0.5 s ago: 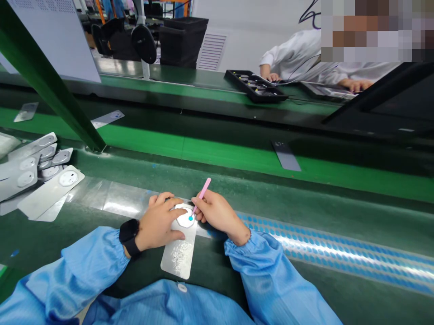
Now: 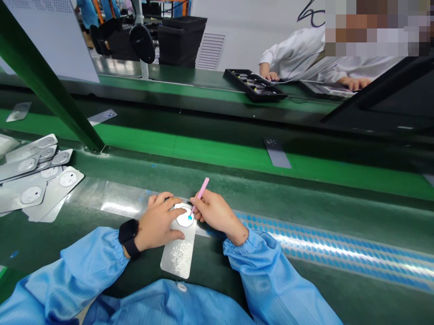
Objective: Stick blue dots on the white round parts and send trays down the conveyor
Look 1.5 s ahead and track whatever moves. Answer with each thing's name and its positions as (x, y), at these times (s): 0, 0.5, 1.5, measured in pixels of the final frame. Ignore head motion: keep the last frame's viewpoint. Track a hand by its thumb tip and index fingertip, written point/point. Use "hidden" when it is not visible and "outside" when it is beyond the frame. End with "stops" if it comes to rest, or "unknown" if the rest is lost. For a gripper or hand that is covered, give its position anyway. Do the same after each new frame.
pink tweezers: (200, 196) (200, 196) (214, 193)
right hand: (191, 199)/(193, 205) (191, 199)/(193, 206) (204, 193)/(202, 202)

